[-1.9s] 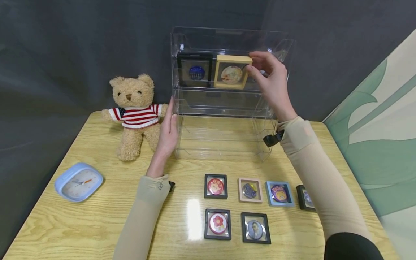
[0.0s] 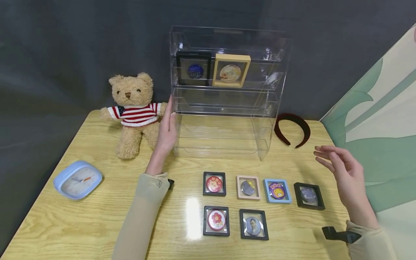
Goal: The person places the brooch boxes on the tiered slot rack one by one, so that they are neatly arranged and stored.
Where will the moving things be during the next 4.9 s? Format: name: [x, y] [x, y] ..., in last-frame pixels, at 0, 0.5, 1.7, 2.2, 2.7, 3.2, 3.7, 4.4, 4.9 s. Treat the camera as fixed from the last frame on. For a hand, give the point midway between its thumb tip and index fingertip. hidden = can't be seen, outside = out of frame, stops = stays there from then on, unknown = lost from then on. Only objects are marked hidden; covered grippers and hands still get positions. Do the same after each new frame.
small black brooch box with blue-purple badge: [309, 196] [309, 196] [310, 196] [309, 194] [308, 195] [310, 190] [309, 173] [297, 157] [285, 147]
right hand: [331, 151] [333, 174] [320, 195] [320, 194] [320, 196] [322, 192] [322, 175] [310, 159] [298, 148]

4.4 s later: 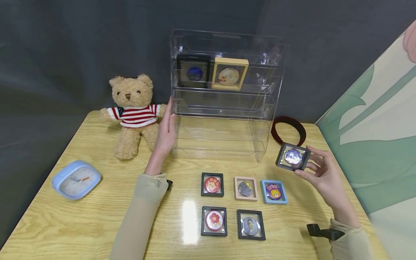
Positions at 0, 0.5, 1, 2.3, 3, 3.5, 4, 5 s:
small black brooch box with blue-purple badge: [293, 157] [281, 147] [262, 133] [210, 97] [193, 98] [192, 101] stops
right hand: [306, 160] [294, 149] [275, 133] [223, 93] [203, 95] [202, 99] [202, 97] [269, 118]

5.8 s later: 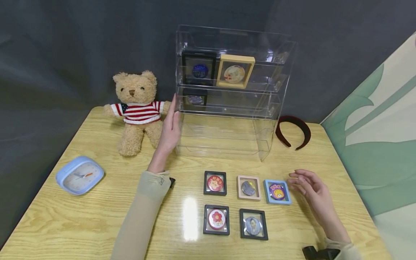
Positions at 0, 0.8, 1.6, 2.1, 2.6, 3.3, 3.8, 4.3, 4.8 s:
light blue brooch box with purple cartoon badge: [278, 192] [279, 192] [280, 192] [282, 192] [282, 191] [283, 178] [280, 160] [268, 135] [253, 113]
right hand: [300, 175] [289, 192] [291, 191] [293, 192] [297, 186] [300, 173] [297, 155] [286, 131] [269, 109]

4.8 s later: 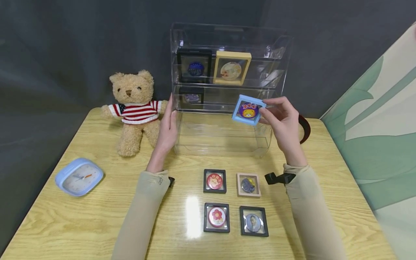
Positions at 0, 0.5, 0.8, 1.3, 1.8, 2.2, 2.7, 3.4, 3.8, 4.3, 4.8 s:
light blue brooch box with purple cartoon badge: [249, 110] [234, 97] [227, 92] [219, 96] [217, 99] stops
right hand: [267, 106] [251, 92] [243, 88] [234, 91] [231, 94] [235, 91] [258, 98] [281, 123] [282, 135] [277, 151] [268, 165]

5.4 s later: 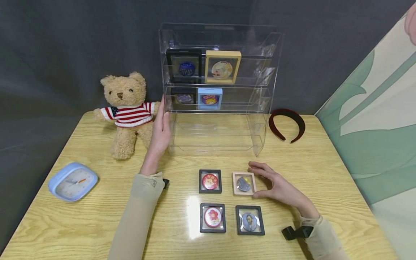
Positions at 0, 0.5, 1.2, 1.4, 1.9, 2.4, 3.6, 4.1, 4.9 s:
pale pink brooch box with blue and yellow badge: [244, 183] [246, 179] [250, 171] [253, 167] [257, 159] [261, 149] [273, 116] [269, 108] [251, 93]
right hand: [254, 183] [256, 179] [263, 168] [266, 165] [271, 156] [277, 146] [290, 112] [286, 103] [266, 87]

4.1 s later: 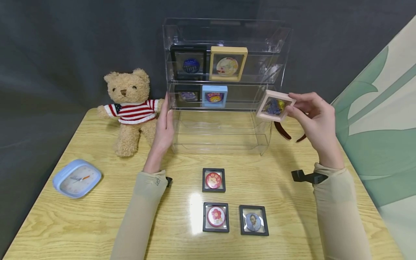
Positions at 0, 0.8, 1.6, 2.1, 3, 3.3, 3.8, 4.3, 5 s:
pale pink brooch box with blue and yellow badge: [276, 106] [257, 91] [243, 91] [238, 98] stops
black brooch box with portrait badge: [254, 220] [254, 220] [254, 220] [254, 220] [254, 220] [254, 220] [254, 220] [251, 222] [246, 227]
right hand: [293, 102] [273, 84] [256, 87] [250, 93] [251, 92] [254, 96] [244, 126] [227, 159] [224, 180]

